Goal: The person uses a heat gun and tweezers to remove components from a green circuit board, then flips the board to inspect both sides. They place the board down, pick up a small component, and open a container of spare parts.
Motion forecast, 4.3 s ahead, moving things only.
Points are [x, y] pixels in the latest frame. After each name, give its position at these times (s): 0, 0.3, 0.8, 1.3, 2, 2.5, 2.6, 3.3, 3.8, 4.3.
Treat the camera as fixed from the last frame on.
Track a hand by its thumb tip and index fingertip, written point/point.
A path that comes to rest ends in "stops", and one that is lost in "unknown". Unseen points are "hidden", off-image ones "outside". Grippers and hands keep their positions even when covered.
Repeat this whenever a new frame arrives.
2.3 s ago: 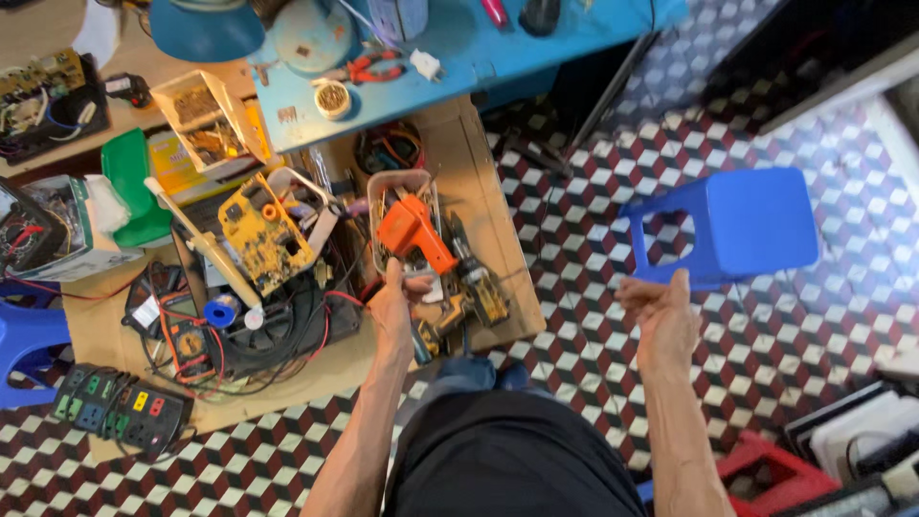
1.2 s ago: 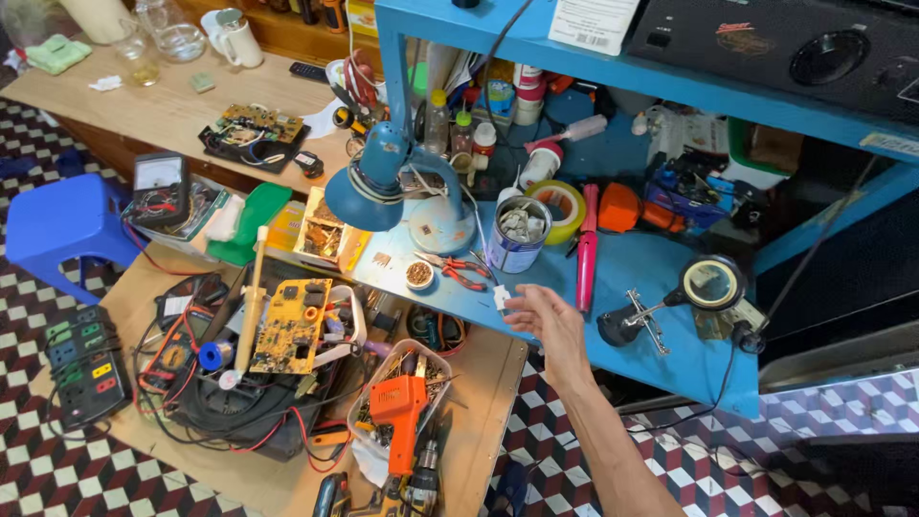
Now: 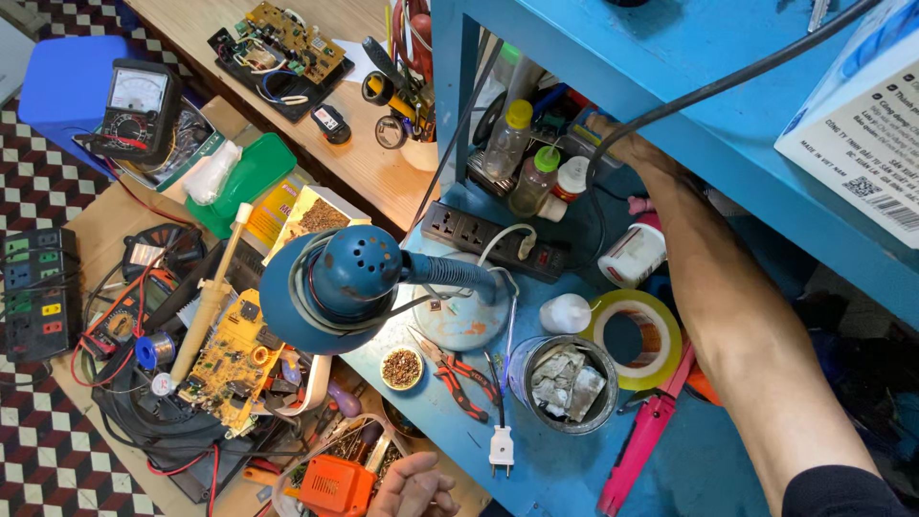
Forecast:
clear plastic parts box with colorful label: [592, 132] [592, 132] [592, 132] [570, 170] [580, 175] [624, 233] [617, 314] outside outside outside
small round blue-green tin: hidden [585, 134] [588, 196] [562, 242] [562, 242] [562, 242] [562, 242] [562, 242] hidden hidden
left hand: [428, 471]/[431, 465] [445, 474]/[450, 464] [444, 464]/[452, 454] [434, 486]/[444, 474] [437, 493]/[446, 481] outside outside outside [160, 515]/outside [174, 456]/[218, 420]
right hand: [588, 116]/[614, 110] [579, 111]/[600, 83] [578, 192]/[605, 174] [571, 207]/[599, 180] [581, 202]/[610, 171] [622, 246]/[721, 206] [614, 312]/[692, 277] outside outside outside/[228, 503]

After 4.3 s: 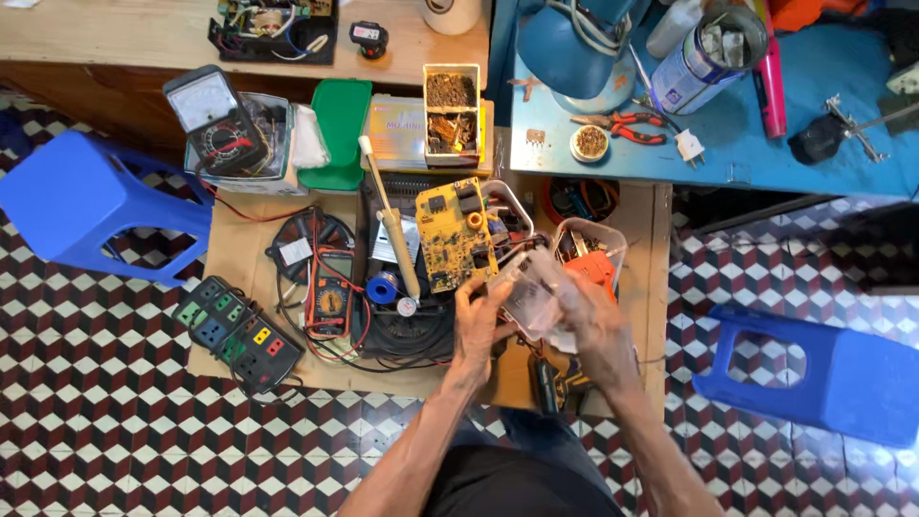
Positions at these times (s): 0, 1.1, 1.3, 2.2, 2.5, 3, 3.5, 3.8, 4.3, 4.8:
clear plastic parts box with colorful label: [528, 299] [555, 236] [578, 271] [588, 250] [579, 240] [574, 235] [590, 228] [599, 224] [591, 233] [591, 233]
small clear plastic parts bag: hidden hidden hidden [622, 252] [595, 243] [582, 234] [576, 236] [578, 248] stops
left hand: [504, 285]/[487, 276] [509, 255]/[503, 249] [530, 285]/[522, 280] [548, 265]/[545, 257] [551, 268]/[542, 261] [551, 275]/[541, 269] [555, 260]/[540, 257] [542, 154]/[520, 147] [558, 132]/[535, 120] [510, 144]/[495, 136]
right hand: [567, 297]/[568, 267] [509, 275]/[523, 236] [534, 301]/[549, 264] [623, 245]/[625, 250] [605, 232]/[604, 234] [584, 234]/[585, 232] [575, 243]/[583, 235] [594, 242]/[606, 225] [619, 275]/[629, 258] [557, 196]/[552, 188]

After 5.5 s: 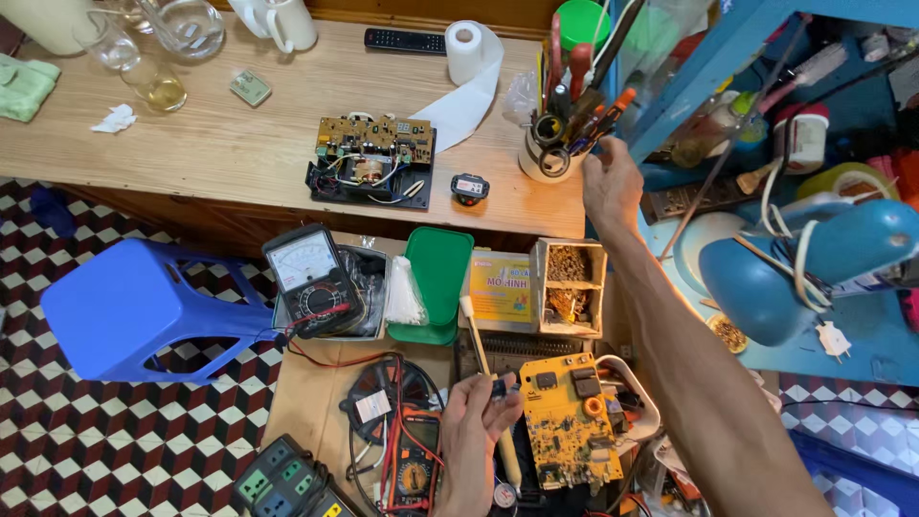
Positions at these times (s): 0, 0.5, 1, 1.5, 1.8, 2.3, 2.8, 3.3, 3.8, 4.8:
blue and white pen: hidden hidden [557, 380] [742, 472] [768, 477] outside outside [804, 490] [739, 417] [712, 396]
small black electronic component: [501, 388] [453, 406] hidden hidden hidden hidden hidden [660, 368] [627, 377] [624, 373]
left hand: [478, 381]/[488, 382] [439, 384]/[453, 389] [582, 414]/[591, 411] [714, 513]/[699, 503] outside/[724, 516] outside [674, 341]/[664, 345] [668, 385]/[658, 353] [651, 390]/[647, 356] [646, 387]/[636, 361]
right hand: [591, 150]/[601, 138] [617, 139]/[629, 142] [592, 433]/[577, 425] [738, 459]/[716, 458] [763, 468]/[742, 472] outside outside [790, 477]/[775, 461] [719, 398]/[716, 390] [683, 379]/[678, 372]

